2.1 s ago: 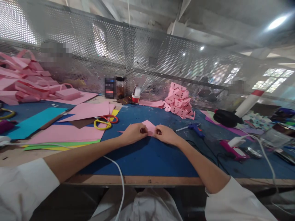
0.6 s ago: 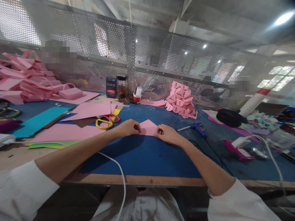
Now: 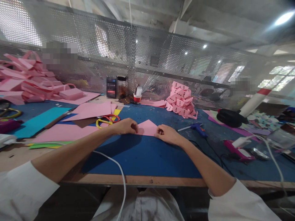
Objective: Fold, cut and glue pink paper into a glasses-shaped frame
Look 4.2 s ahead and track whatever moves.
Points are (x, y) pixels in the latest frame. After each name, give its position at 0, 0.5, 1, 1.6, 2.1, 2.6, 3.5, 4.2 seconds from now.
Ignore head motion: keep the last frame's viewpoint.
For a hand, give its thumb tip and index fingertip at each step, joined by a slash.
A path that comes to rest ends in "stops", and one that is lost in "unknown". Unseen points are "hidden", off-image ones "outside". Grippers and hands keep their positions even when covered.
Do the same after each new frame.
left hand: (135, 133)/(137, 133) (132, 132)/(134, 133) (131, 132)/(132, 133) (128, 132)/(130, 132) (124, 132)/(127, 132) (123, 131)/(125, 132) (122, 128)/(126, 129) (137, 132)/(138, 132)

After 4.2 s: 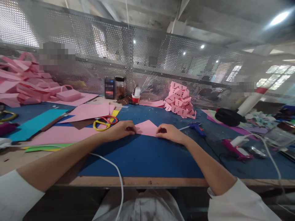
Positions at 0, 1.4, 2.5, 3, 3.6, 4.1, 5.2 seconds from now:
left hand: (136, 132)/(137, 132) (136, 132)/(135, 132) (133, 131)/(132, 131) (129, 132)/(128, 132) (128, 132)/(127, 131) (126, 131)/(133, 133) (134, 134)/(144, 134)
right hand: (157, 135)/(157, 134) (156, 135)/(156, 136) (156, 134)/(157, 134) (156, 134)/(157, 134) (156, 134)/(157, 134) (157, 134)/(156, 134) (156, 136)/(145, 134)

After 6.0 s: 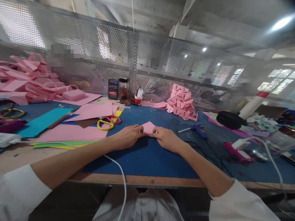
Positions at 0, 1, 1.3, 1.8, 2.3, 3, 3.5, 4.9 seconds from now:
left hand: (138, 136)/(147, 136) (147, 132)/(144, 133) (148, 132)/(144, 133) (146, 132)/(144, 133) (147, 132)/(144, 133) (142, 133)/(144, 133) (143, 132)/(145, 132) (138, 133)/(143, 132)
right hand: (156, 137)/(149, 136) (151, 135)/(150, 133) (151, 135)/(150, 133) (150, 133)/(151, 133) (150, 134)/(151, 134) (156, 136)/(151, 134) (155, 135)/(151, 134) (159, 136)/(153, 134)

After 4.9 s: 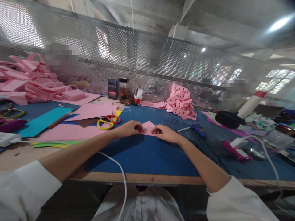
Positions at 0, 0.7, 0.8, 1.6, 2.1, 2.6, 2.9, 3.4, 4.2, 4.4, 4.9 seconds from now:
left hand: (137, 132)/(143, 131) (137, 132)/(143, 131) (137, 132)/(143, 131) (137, 133)/(142, 131) (136, 132)/(142, 130) (134, 132)/(141, 131) (136, 131)/(142, 131) (131, 131)/(142, 131) stops

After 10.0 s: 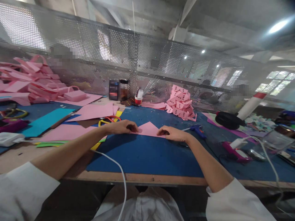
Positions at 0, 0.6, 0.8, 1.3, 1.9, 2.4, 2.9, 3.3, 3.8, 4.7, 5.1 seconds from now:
left hand: (128, 132)/(137, 132) (128, 132)/(137, 132) (129, 132)/(137, 132) (126, 131)/(137, 132) (127, 131)/(136, 131) (124, 131)/(135, 131) (126, 132)/(135, 131) (124, 132)/(135, 131) (128, 132)/(135, 130) (123, 131)/(135, 131) (122, 131)/(132, 130)
right hand: (166, 137)/(157, 135) (166, 138)/(158, 137) (167, 136)/(158, 136) (169, 136)/(159, 137) (169, 137)/(160, 136) (171, 137)/(161, 136) (171, 138)/(161, 137) (172, 138)/(162, 138) (168, 136)/(161, 136) (173, 137)/(164, 138) (174, 138)/(164, 137)

